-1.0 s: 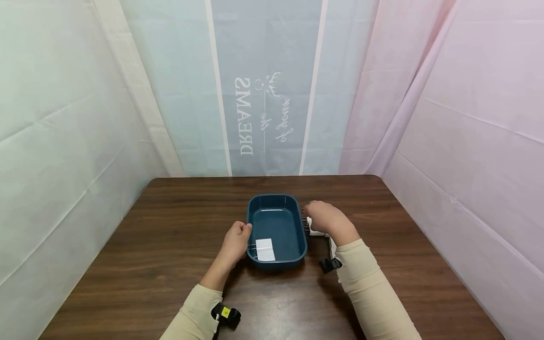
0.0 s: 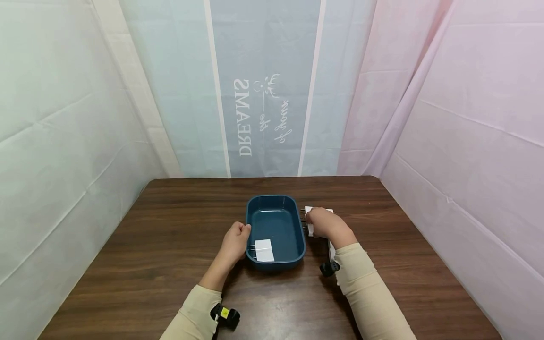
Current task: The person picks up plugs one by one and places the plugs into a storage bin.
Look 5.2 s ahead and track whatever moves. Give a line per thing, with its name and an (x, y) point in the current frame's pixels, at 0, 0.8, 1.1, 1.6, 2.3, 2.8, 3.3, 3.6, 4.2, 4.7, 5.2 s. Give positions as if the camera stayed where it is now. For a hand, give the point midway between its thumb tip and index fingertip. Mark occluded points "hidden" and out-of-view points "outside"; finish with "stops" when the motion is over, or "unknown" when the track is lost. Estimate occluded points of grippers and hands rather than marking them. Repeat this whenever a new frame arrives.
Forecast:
white plug adapter: (312, 230) (312, 230) (312, 230) (311, 230) (310, 220) (303, 216) (292, 218) (284, 218) (272, 224) (264, 228) (259, 231)
right hand: (317, 230) (317, 231) (316, 231) (317, 232) (317, 220) (309, 217) (296, 219) (286, 219) (274, 225) (267, 231) (262, 233)

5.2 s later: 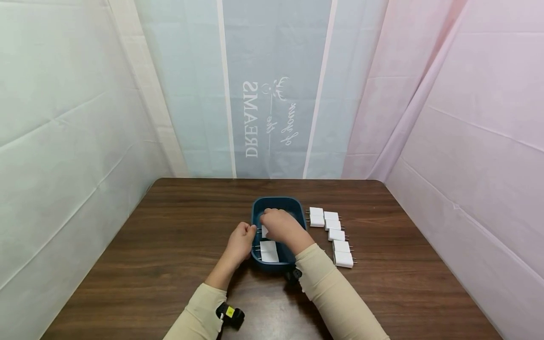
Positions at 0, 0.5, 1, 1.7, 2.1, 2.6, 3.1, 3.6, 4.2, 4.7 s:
right hand: (267, 233) (266, 236) (265, 236) (266, 237) (266, 238) (266, 239) (266, 238) (266, 239) (268, 236) (280, 225)

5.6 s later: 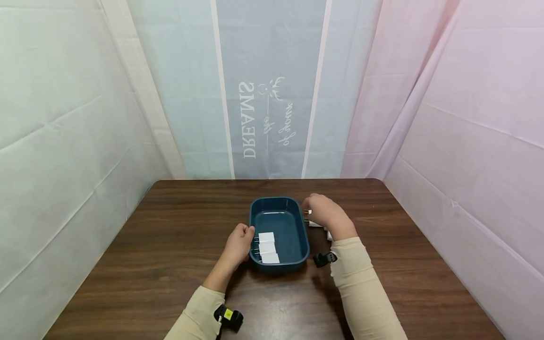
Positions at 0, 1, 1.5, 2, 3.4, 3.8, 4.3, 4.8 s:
white plug adapter: (314, 223) (313, 220) (313, 220) (313, 221) (312, 218) (312, 214) (308, 211) (300, 211)

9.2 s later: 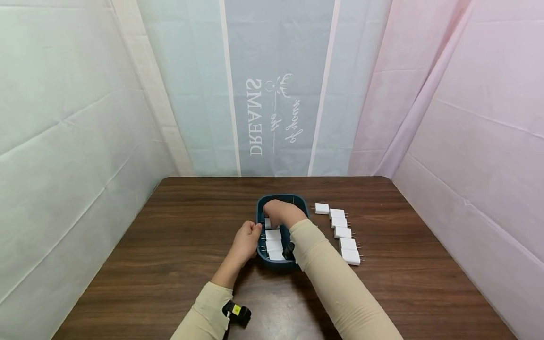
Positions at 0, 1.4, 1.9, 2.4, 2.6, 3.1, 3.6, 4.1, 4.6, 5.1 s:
right hand: (272, 224) (274, 226) (272, 224) (273, 218) (274, 217) (284, 212) (295, 206) (305, 203) (310, 203) (315, 203)

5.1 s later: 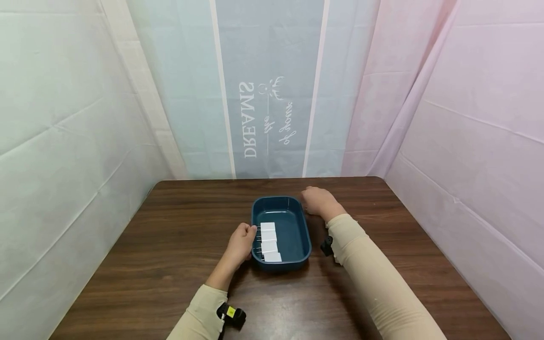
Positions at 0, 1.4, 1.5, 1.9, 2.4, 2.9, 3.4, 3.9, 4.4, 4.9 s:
white plug adapter: hidden (311, 209) (311, 209) (310, 208) (308, 202) (304, 196) (297, 194) (288, 196) (281, 198) (275, 202)
right hand: (309, 203) (318, 207) (318, 208) (317, 206) (315, 199) (310, 195) (304, 194) (295, 193) (287, 196) (281, 200)

